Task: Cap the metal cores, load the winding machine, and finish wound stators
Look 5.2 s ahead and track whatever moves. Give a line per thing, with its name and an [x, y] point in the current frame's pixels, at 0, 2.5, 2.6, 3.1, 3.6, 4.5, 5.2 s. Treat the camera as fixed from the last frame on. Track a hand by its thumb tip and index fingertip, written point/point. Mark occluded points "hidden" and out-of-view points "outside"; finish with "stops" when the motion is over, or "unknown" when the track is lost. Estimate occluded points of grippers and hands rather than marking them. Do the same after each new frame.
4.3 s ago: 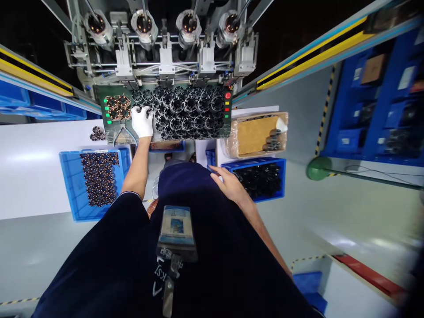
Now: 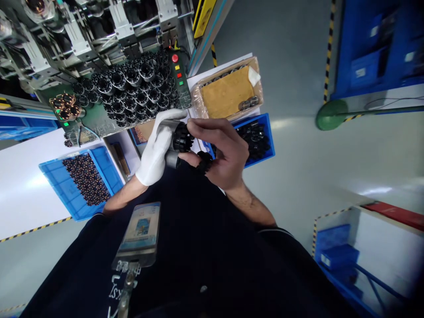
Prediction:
pair of metal stator cores: [172, 145] [195, 150] [192, 148] [207, 148] [200, 152] [201, 164] [171, 157]
bunch of black plastic caps: hidden hidden hidden hidden [241, 149] [233, 166] [194, 157]
left hand: [165, 126]/[181, 117] [186, 131]/[197, 140] [180, 124]/[198, 139] [196, 123]/[218, 137] [186, 128]/[213, 140] [198, 139]/[208, 141] [183, 147]/[180, 136]
right hand: [182, 152]/[185, 128] [208, 150]/[202, 144] [223, 145]/[221, 141] [235, 147]/[238, 145] [238, 143]/[238, 144] [209, 175]/[222, 156] [181, 163]/[184, 142]

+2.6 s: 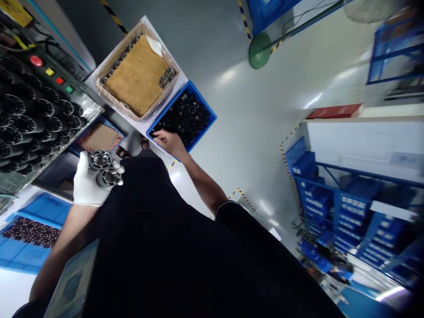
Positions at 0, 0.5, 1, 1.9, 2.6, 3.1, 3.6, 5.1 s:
pair of metal stator cores: [105, 169] [116, 164] [111, 171] [69, 212] [11, 232] outside outside [42, 205]
bunch of black plastic caps: hidden hidden [184, 129] [81, 209] [25, 225] outside outside hidden
left hand: [68, 155]/[107, 156] [88, 144]/[120, 148] [81, 154]/[112, 155] [20, 202]/[72, 178] outside/[22, 195] outside outside [11, 203]/[30, 188]
right hand: [155, 139]/[154, 135] [179, 129]/[181, 125] [178, 124]/[180, 125] [66, 229]/[46, 214] [29, 232]/outside outside [11, 232]/outside outside

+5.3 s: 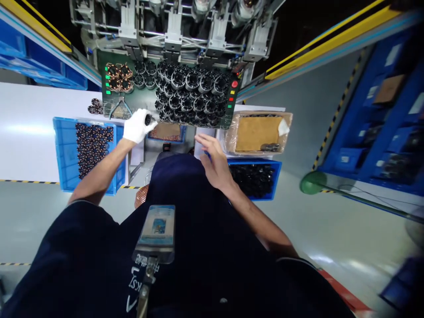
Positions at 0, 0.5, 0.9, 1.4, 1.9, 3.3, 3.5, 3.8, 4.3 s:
pair of metal stator cores: [150, 120] [143, 109] [145, 103] [146, 99] hidden hidden hidden hidden [251, 160]
bunch of black plastic caps: hidden hidden hidden hidden hidden [236, 185] [238, 184] [251, 184] [298, 175]
left hand: [156, 124]/[152, 118] [149, 114]/[146, 106] [150, 109]/[149, 103] [150, 103]/[149, 95] [170, 128]/[170, 121] [259, 146]/[256, 139] [236, 146]/[229, 153] [233, 149]/[221, 146] [268, 128]/[261, 142]
right hand: [200, 156]/[193, 137] [195, 155]/[195, 144] [193, 160]/[189, 153] [203, 161]/[201, 156] [238, 181]/[246, 178] [234, 188]/[229, 183] [237, 189]/[232, 183] [249, 186]/[249, 179] [296, 165]/[300, 157]

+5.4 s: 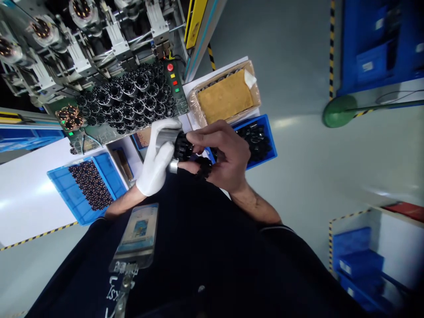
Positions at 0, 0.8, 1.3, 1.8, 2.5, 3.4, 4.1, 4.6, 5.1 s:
pair of metal stator cores: [169, 149] [171, 151] [169, 150] [168, 147] [157, 136] [166, 142] [170, 142] [191, 146] [205, 148]
bunch of black plastic caps: [192, 155] [181, 150] [184, 144] [185, 144] [223, 141] [182, 147] [182, 144] hidden hidden
left hand: [167, 138]/[177, 127] [158, 131]/[172, 129] unknown
right hand: [177, 166]/[184, 139] [177, 150]/[169, 129] [174, 155]/[168, 142] [174, 147]/[165, 132] [193, 129]/[172, 117] [193, 154]/[184, 150] [186, 171]/[179, 156] [176, 171]/[182, 145] [227, 144]/[224, 143]

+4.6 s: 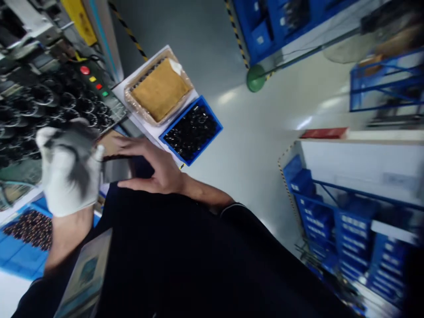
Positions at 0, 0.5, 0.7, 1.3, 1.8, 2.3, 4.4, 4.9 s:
pair of metal stator cores: [125, 153] [147, 148] [152, 143] [141, 153] [129, 161] [125, 165] [35, 209] [36, 202]
bunch of black plastic caps: hidden hidden hidden [196, 122] [187, 124] [194, 132] [36, 208] [28, 204]
right hand: [115, 185]/[106, 157] [173, 135]/[171, 134] [190, 125]/[191, 122] [193, 123]/[193, 123] [186, 127]/[185, 123] [187, 130]/[189, 125] [57, 234]/[28, 223] [54, 228]/[14, 230]

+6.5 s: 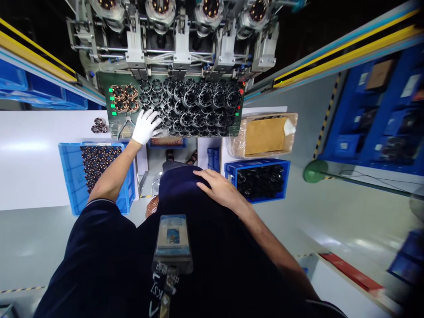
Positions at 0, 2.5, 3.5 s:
yellow-brown paper sheet: [265, 136] [265, 144] [178, 151]
right hand: [198, 182]/[192, 173] [279, 134]/[272, 135] [182, 147]/[184, 145]

